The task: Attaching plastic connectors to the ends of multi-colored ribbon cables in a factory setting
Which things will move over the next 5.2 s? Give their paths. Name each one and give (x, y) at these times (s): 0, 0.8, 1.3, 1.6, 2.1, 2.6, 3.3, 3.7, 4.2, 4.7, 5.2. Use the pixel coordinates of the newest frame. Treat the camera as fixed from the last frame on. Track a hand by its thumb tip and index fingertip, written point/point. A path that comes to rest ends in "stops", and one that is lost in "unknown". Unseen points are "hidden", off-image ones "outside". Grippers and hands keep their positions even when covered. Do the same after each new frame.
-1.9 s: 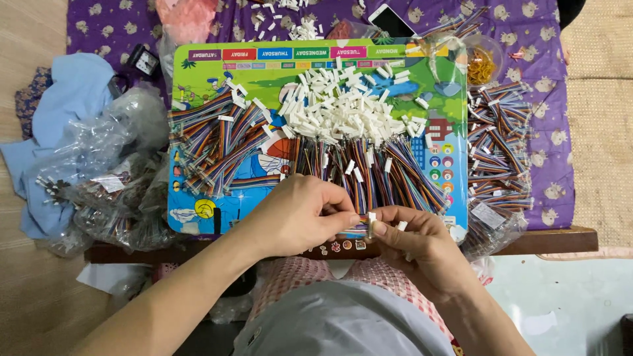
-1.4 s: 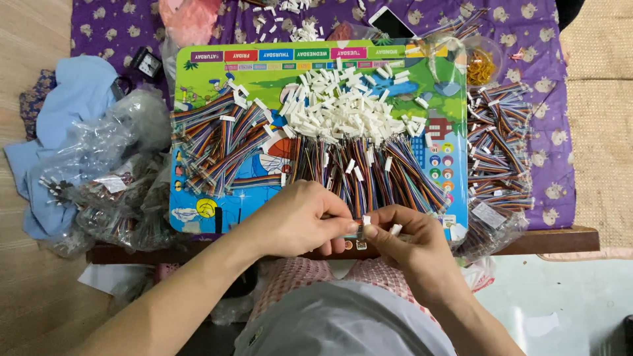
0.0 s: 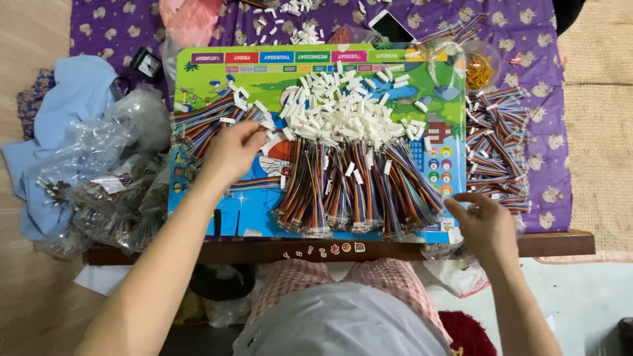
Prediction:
multi-colored ribbon cable: (259, 146) (248, 154) stops
multi-colored ribbon cable: (420, 180) (414, 186) (381, 180) (365, 202) (343, 257) (341, 262) (338, 267) (335, 266) (325, 243) (321, 263) (312, 260)
white plastic connector: (270, 138) (281, 125) stops
left hand: (266, 140)/(265, 134) (370, 218)/(375, 217) (393, 229)/(397, 232) (374, 206)/(383, 211) (389, 222)/(358, 244) (383, 228)/(358, 249) (385, 232)/(375, 250) (382, 229)/(384, 242) (362, 216)/(367, 224) (367, 252)/(365, 264) (361, 259)/(357, 268)
right hand: (442, 201)/(455, 203) (431, 210)/(432, 222) (381, 245)/(405, 267) (370, 265)/(397, 282) (398, 195)/(418, 239) (393, 206)/(411, 249) (388, 205)/(376, 215) (381, 207)/(371, 222) (393, 214)/(371, 201) (370, 234)/(360, 231) (382, 248)/(369, 233)

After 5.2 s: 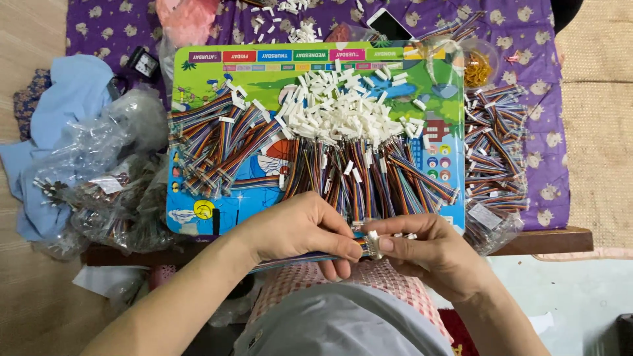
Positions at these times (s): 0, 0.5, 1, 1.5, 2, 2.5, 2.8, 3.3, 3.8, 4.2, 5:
multi-colored ribbon cable: (312, 257) (311, 257) (305, 259) (308, 262) (309, 261) (313, 262) (333, 237) (329, 239) (269, 144) (263, 174) (263, 174)
multi-colored ribbon cable: hidden hidden hidden hidden hidden hidden hidden hidden (426, 177) (402, 182) (360, 213)
white plastic connector: (374, 242) (372, 243) (368, 244) (371, 250) (365, 249) (356, 246) (363, 234) (351, 234) (287, 128) (292, 135) (292, 135)
left hand: (361, 255)/(357, 265) (359, 257)/(349, 266) (356, 260)/(342, 265) (357, 264)/(346, 269) (353, 263)/(343, 269) (343, 254)/(329, 273) (346, 244)/(333, 259) (342, 243)/(334, 259) (280, 148)/(275, 124) (404, 238)/(415, 218) (368, 188)/(374, 195)
right hand: (382, 245)/(369, 230) (376, 247)/(364, 233) (371, 249)/(363, 244) (371, 251)/(366, 249) (358, 254)/(355, 249) (352, 250)/(353, 250) (363, 240)/(361, 235) (351, 239)/(351, 237) (445, 203)/(454, 197) (413, 233)/(418, 230) (363, 270)/(387, 286)

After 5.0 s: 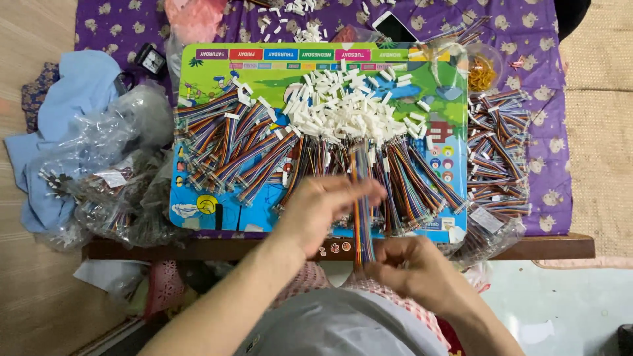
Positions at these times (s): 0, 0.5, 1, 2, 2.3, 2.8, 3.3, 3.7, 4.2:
multi-colored ribbon cable: (362, 210) (350, 258) (348, 256) (338, 265) (338, 268) (330, 250) (335, 257) (336, 256) (315, 261)
white plastic connector: hidden hidden hidden hidden hidden hidden (389, 231) (383, 236) (375, 244)
left hand: (371, 185)/(377, 193) (393, 228)/(388, 236) (388, 227)/(388, 236) (385, 234)/(377, 249) (385, 237)/(392, 234) (362, 220)/(375, 218) (370, 250)/(371, 262) (370, 246)/(373, 255) (364, 258)/(361, 270)
right hand: (364, 268)/(387, 283) (392, 204)/(385, 222) (412, 197)/(424, 258) (391, 213)/(372, 221) (388, 216)/(370, 223) (399, 216)/(379, 207) (377, 235)/(370, 223) (376, 240)/(367, 241) (383, 246)/(370, 240)

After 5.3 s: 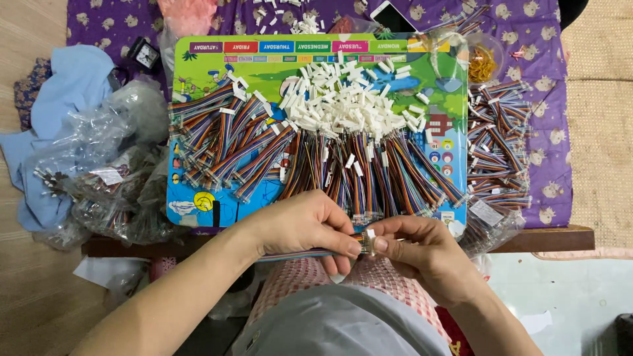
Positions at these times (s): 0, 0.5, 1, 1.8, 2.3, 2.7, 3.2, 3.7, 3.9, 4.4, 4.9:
multi-colored ribbon cable: (309, 254) (314, 252) (331, 243) (275, 163) (268, 183) stops
multi-colored ribbon cable: (436, 172) (436, 172) (436, 172) (436, 172) (448, 173) (380, 183) (361, 180) (356, 217) (356, 265) (348, 271) (352, 272)
white plastic connector: (371, 239) (370, 235) (367, 238) (295, 144) (290, 149) stops
left hand: (361, 253)/(353, 260) (361, 250)/(349, 258) (353, 250)/(343, 266) (274, 158)/(282, 165) (357, 198)/(359, 208) (409, 225)/(415, 222) (395, 216)/(402, 212) (347, 160)/(362, 157) (401, 231)/(383, 245) (392, 236)/(390, 247) (393, 240)/(383, 249)
right hand: (376, 244)/(366, 237) (371, 239)/(367, 238) (364, 247)/(363, 249) (430, 197)/(436, 207) (466, 205)/(459, 209) (405, 234)/(408, 245) (391, 237)/(404, 258) (371, 276)/(367, 287) (410, 203)/(429, 251) (399, 210)/(409, 251) (403, 208)/(412, 241)

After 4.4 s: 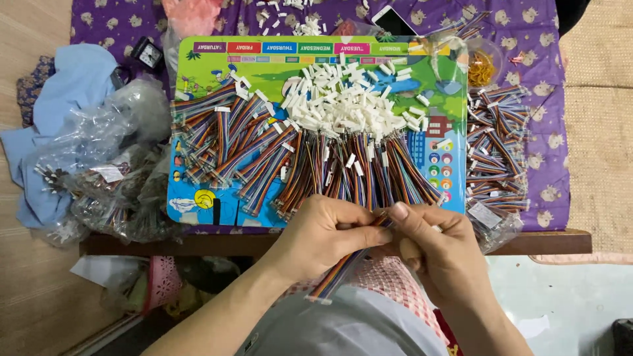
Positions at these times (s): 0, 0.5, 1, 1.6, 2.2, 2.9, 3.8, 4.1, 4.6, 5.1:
multi-colored ribbon cable: (344, 263) (348, 265) (344, 259) (350, 253) (345, 248) (343, 256) (322, 256) (321, 256) (316, 256) (316, 252)
left hand: (389, 234)/(387, 244) (390, 238)/(380, 247) (385, 237)/(375, 247) (385, 224)/(389, 232) (377, 240)/(377, 253) (380, 258)/(384, 264) (371, 256)/(365, 265) (368, 257)/(363, 264) stops
right hand: (396, 208)/(406, 249) (400, 207)/(409, 239) (403, 209)/(410, 263) (397, 204)/(410, 252) (395, 217)/(387, 204) (384, 248)/(373, 248) (390, 251)/(378, 242) (384, 251)/(377, 245) (387, 255)/(381, 248) (383, 256)/(382, 250)

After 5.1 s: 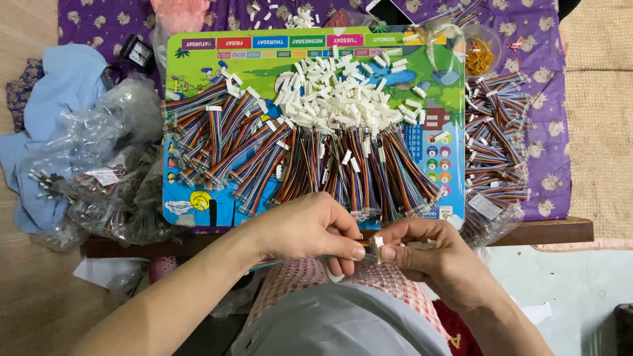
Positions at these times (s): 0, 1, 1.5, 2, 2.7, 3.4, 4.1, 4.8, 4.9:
multi-colored ribbon cable: (310, 256) (325, 257) (317, 263) (317, 259) (323, 256) (339, 242) (333, 239) (340, 238) (339, 237)
white plastic connector: (378, 245) (375, 243) (373, 242) (373, 243) (373, 241) (365, 236) (375, 222) stops
left hand: (362, 256)/(357, 262) (364, 257)/(355, 267) (366, 255)/(356, 268) (363, 250)/(354, 266) (366, 246)/(353, 267) (357, 247)/(345, 261) (367, 244)/(360, 238) (370, 236)/(366, 233) (373, 234)/(366, 234)
right hand: (382, 253)/(380, 247) (381, 248)/(379, 250) (374, 246)/(372, 246) (378, 248)/(372, 246) (372, 246)/(377, 252) (368, 244)/(365, 241) (380, 227)/(377, 227) stops

